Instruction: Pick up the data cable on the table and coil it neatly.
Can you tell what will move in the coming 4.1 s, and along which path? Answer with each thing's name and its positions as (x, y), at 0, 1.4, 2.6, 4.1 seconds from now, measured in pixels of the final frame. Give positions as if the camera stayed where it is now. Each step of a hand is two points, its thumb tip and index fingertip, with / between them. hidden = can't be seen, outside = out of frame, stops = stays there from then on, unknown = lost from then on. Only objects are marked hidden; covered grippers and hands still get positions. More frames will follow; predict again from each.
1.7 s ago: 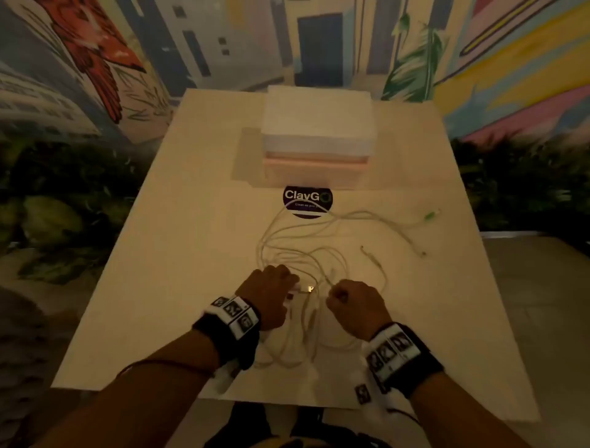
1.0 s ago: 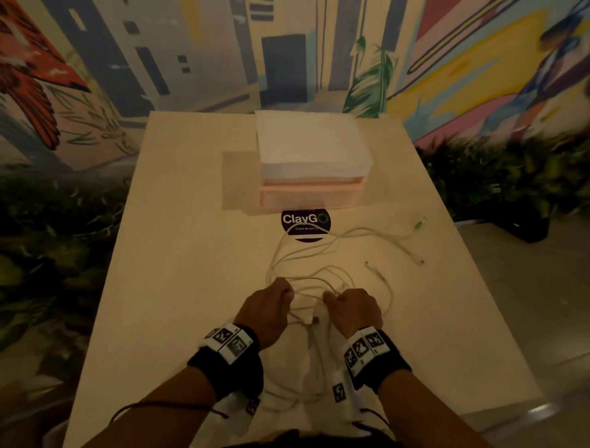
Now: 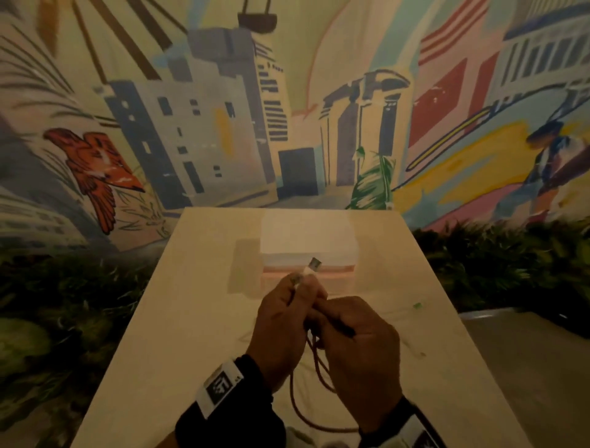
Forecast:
bunch of white data cables: (312, 342) (342, 322) (272, 329) (243, 281)
left hand: (311, 275)/(324, 297) (324, 272)/(323, 269) (305, 306)/(293, 352) (231, 215)/(239, 250)
right hand: (312, 310)/(304, 299) (350, 344)/(326, 356) (298, 290)/(294, 303) (324, 379)/(313, 357)

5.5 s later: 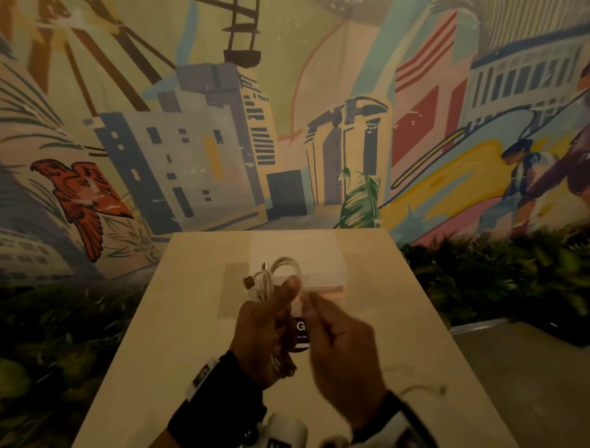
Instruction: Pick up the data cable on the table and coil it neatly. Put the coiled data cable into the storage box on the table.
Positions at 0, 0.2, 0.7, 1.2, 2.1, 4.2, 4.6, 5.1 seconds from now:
bunch of white data cables: (275, 309) (268, 304) (257, 317) (287, 334) (270, 324) (315, 331) (317, 324) (309, 327)
translucent storage box drawer: (318, 298) (318, 298) (318, 298) (318, 298) (318, 298) (318, 298) (318, 298) (294, 295)
left hand: (306, 284)/(308, 310) (309, 287)/(312, 294) (259, 267)/(274, 304) (305, 294)/(302, 325) (294, 287)/(291, 303) (304, 315)/(303, 290) (256, 277)/(256, 271) (254, 277)/(253, 271)
right hand: (301, 304)/(290, 303) (281, 332)/(266, 314) (288, 364)/(278, 329) (343, 312)/(344, 336) (339, 293)/(331, 305) (291, 343)/(294, 351) (305, 310)/(302, 312) (299, 312)/(295, 316)

